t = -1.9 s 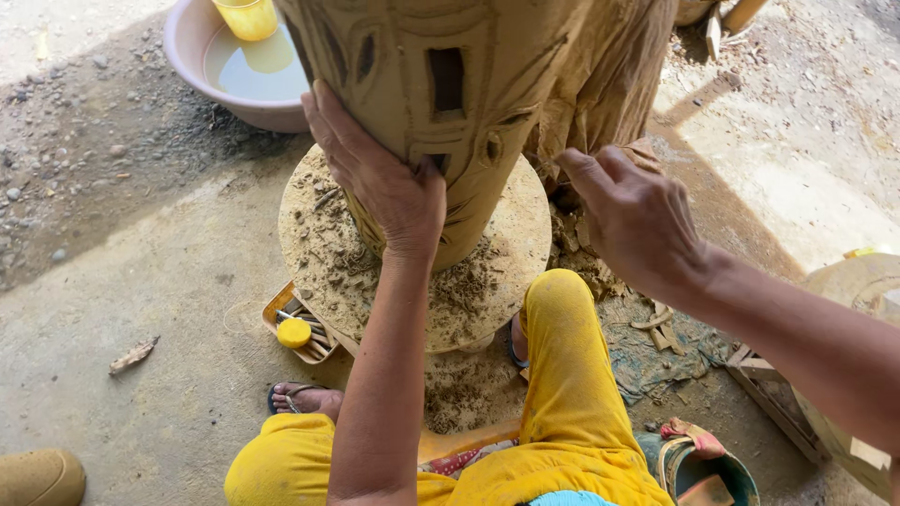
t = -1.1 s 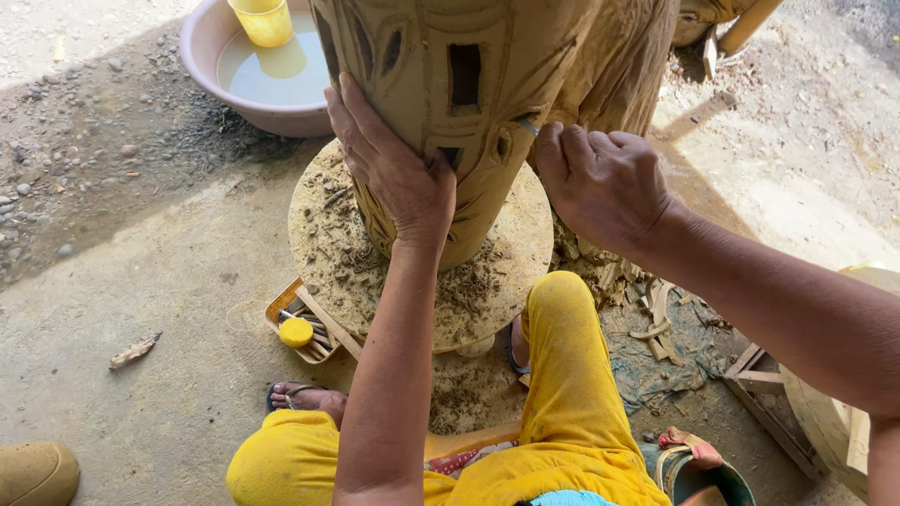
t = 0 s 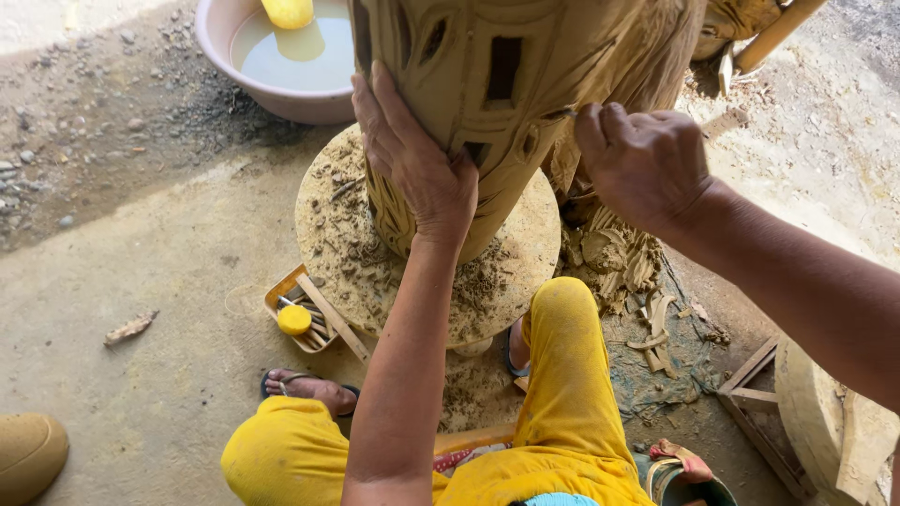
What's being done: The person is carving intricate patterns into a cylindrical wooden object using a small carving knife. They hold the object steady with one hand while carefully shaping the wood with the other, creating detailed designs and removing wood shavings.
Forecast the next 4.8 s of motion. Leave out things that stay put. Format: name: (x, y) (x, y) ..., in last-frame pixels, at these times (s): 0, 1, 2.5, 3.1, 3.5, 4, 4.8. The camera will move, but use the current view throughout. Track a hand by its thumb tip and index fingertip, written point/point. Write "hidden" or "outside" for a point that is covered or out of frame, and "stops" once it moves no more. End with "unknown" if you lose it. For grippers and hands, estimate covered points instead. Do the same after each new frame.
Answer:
tall carved brown cylinder: (481, 96) (442, 81) (451, 106) (452, 102) (454, 94) (448, 83) (437, 77)
small carving knife: (575, 112) hidden hidden (541, 138) (547, 128) (557, 114) (541, 102)
left hand: (453, 138)/(372, 73) (486, 247)/(483, 235) (432, 158)/(352, 111) (428, 163)/(357, 115) (454, 168)/(394, 117) (456, 135)/(319, 60) (455, 139)/(326, 76)
right hand: (584, 119)/(594, 112) (507, 256)/(500, 254) (535, 126)/(543, 114) (547, 145)/(553, 151) (533, 158)/(538, 155) (557, 120)/(552, 135) (543, 111)/(542, 82)

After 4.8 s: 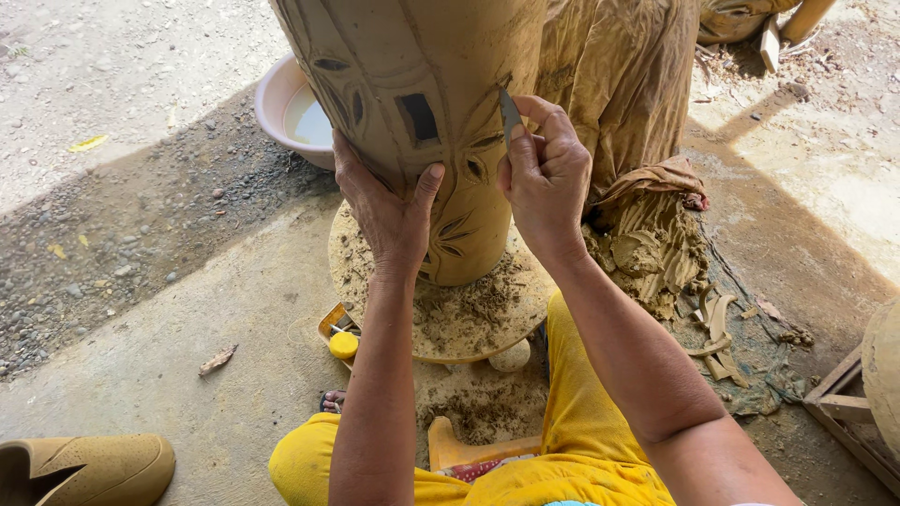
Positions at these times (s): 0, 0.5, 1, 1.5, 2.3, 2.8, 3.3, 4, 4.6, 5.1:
small carving knife: (512, 121) (522, 111) (526, 111) (514, 133) (530, 120) (532, 113) (526, 122) (502, 154) (541, 119) (538, 112)
left hand: (443, 166)/(331, 133) (454, 171)/(345, 143) (465, 170)/(355, 155) (468, 170)/(357, 155) (457, 170)/(326, 137) (460, 173)/(330, 141) (462, 170)/(334, 143) (467, 165)/(338, 143) (465, 167)/(329, 131) (461, 169)/(328, 130)
right hand: (515, 128)/(510, 103) (522, 112)/(515, 105) (528, 114)/(521, 108) (517, 144)/(521, 122) (538, 124)/(532, 101) (535, 116)/(531, 93) (528, 130)/(527, 105) (503, 157)/(498, 143) (549, 120)/(539, 115) (546, 110)/(537, 104)

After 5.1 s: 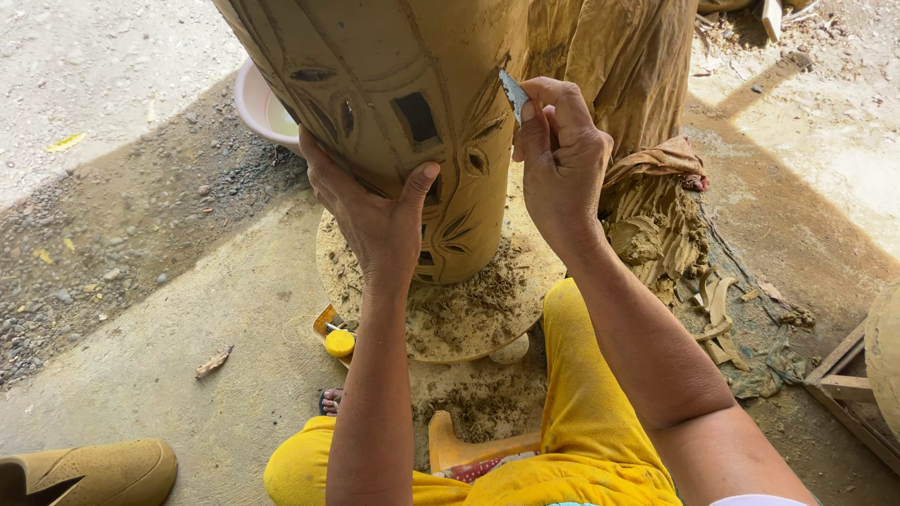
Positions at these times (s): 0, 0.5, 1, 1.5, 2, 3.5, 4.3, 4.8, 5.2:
tall carved brown cylinder: (404, 115) (404, 118) (407, 116) (407, 118) (400, 113) (422, 123) stops
small carving knife: (519, 101) (512, 101) (509, 110) (497, 130) (475, 164) (489, 148) (501, 116) (484, 131) (473, 135)
left hand: (440, 166)/(297, 128) (443, 171)/(302, 135) (443, 167)/(303, 133) (449, 165)/(301, 128) (418, 168)/(299, 140) (390, 168)/(312, 136) (410, 145)/(308, 112) (453, 160)/(313, 111) (449, 164)/(316, 117)
right hand: (528, 99)/(517, 93) (519, 104)/(516, 101) (516, 113)/(513, 108) (501, 136)/(496, 134) (488, 182)/(480, 159) (480, 146)/(477, 138) (497, 123)/(493, 127) (502, 119)/(491, 133) (485, 110)/(488, 126)

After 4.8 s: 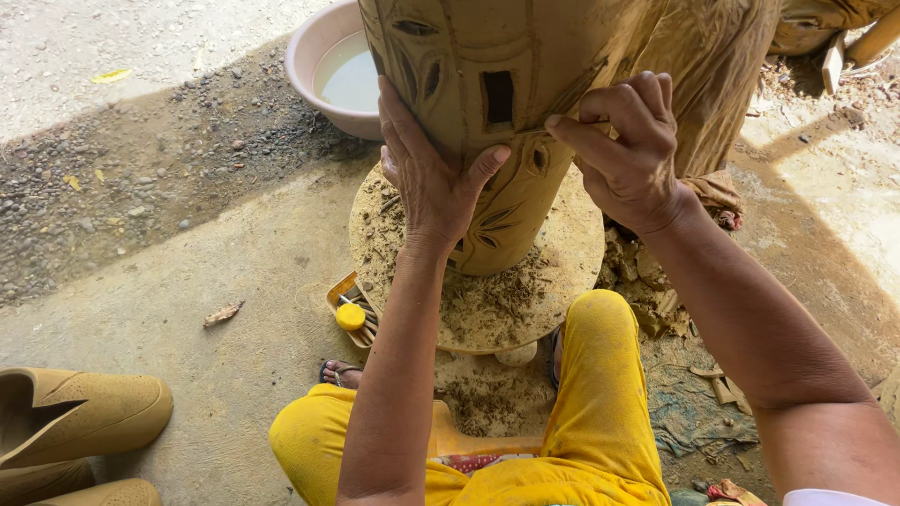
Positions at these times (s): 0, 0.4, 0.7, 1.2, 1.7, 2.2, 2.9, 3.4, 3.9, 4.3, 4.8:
tall carved brown cylinder: (499, 110) (499, 109) (498, 109) (498, 94) (492, 89) (484, 49) (507, 61) (507, 61) (492, 110) stops
small carving knife: (546, 129) (537, 131) (553, 105) (626, 101) (632, 94) (618, 172) (558, 304) (641, 199) hidden hidden hidden
left hand: (509, 152)/(380, 82) (505, 156)/(382, 88) (506, 157)/(381, 82) (500, 130)/(384, 83) (499, 113)/(370, 65) (469, 114)/(344, 61) (547, 292)/(537, 290) (422, 157)/(340, 112) (483, 114)/(381, 62) (488, 113)/(381, 49) (492, 103)/(377, 28)
right hand: (566, 120)/(553, 132) (554, 107)/(554, 124) (565, 88)/(566, 110) (624, 97)/(638, 81) (639, 88)/(641, 97) (634, 174)/(634, 166) (580, 297)/(591, 296) (661, 185)/(664, 188) (598, 109)/(593, 97) (592, 102)/(584, 94) (590, 107)/(590, 99)

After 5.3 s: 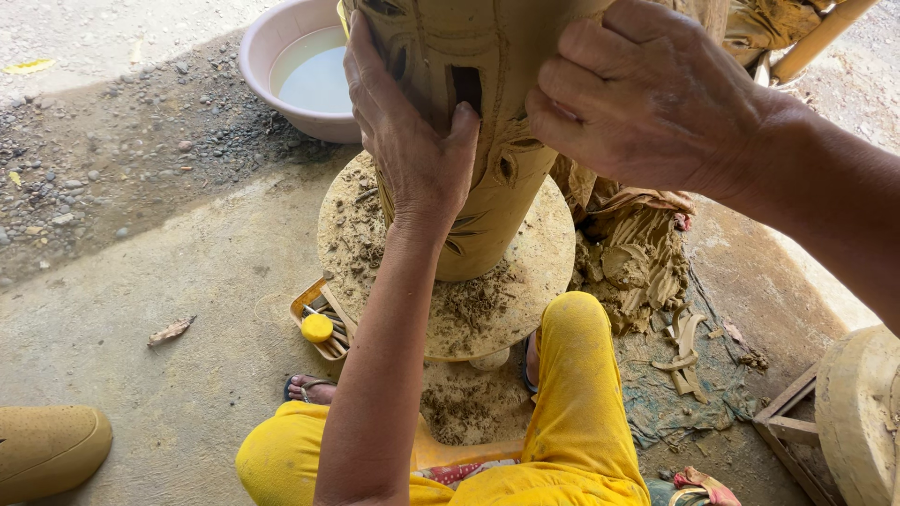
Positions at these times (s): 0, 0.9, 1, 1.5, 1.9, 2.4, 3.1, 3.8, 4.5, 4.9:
tall carved brown cylinder: (468, 110) (487, 100) (485, 102) (482, 101) (485, 100) (486, 90) (478, 68) (475, 34) (476, 41) (468, 38)
small carving knife: hidden hidden hidden hidden hidden (563, 105) (569, 94) (557, 97) (539, 109) (576, 107)
left hand: (459, 112)/(351, 33) (452, 115)/(345, 28) (453, 115)/(345, 31) (450, 111)/(343, 24) (453, 112)/(339, 23) (464, 114)/(325, 19) (461, 106)/(316, 48) (476, 89)/(322, 44) (476, 85)/(328, 37) (465, 84)/(321, 26)
right hand: (562, 103)/(564, 95) (577, 106)/(566, 99) (566, 125)/(554, 108) (567, 123)/(550, 107) (596, 75)/(587, 79) (569, 109)/(571, 94) (577, 90)/(584, 89) (560, 95)/(565, 94) (545, 115)/(544, 113) (576, 113)/(568, 113)

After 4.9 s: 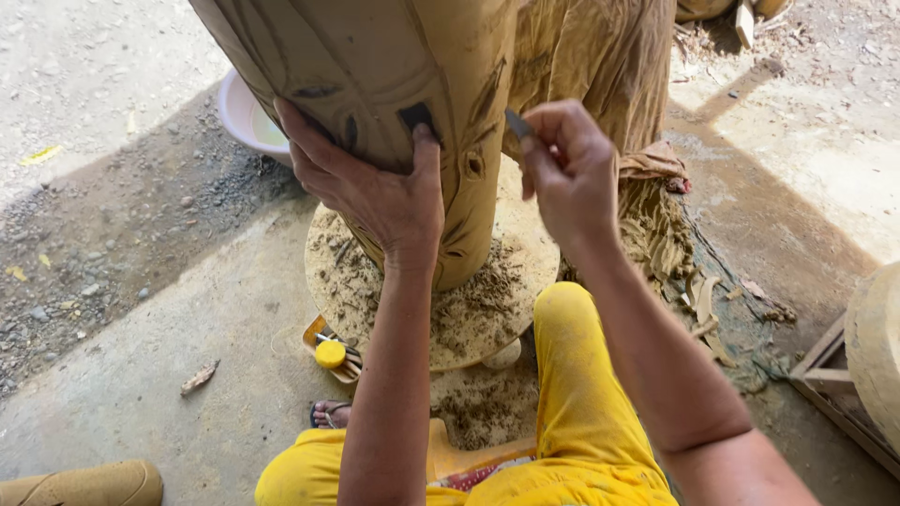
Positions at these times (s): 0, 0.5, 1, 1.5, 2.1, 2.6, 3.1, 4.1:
small carving knife: (522, 129) (526, 99) (526, 82) (527, 83) (525, 91) (502, 95) (495, 96) (502, 145)
left hand: (419, 128)/(283, 114) (427, 126)/(293, 111) (441, 121)/(305, 104) (461, 110)/(322, 105) (421, 130)/(288, 118) (401, 143)/(267, 119) (402, 136)/(269, 119) (395, 141)/(253, 113)
right hand: (523, 134)/(515, 136) (524, 83)/(523, 89) (527, 69)/(527, 80) (539, 80)/(535, 91) (535, 83)/(519, 84) (508, 86)/(513, 96) (499, 89)/(513, 97) (514, 140)/(507, 158)

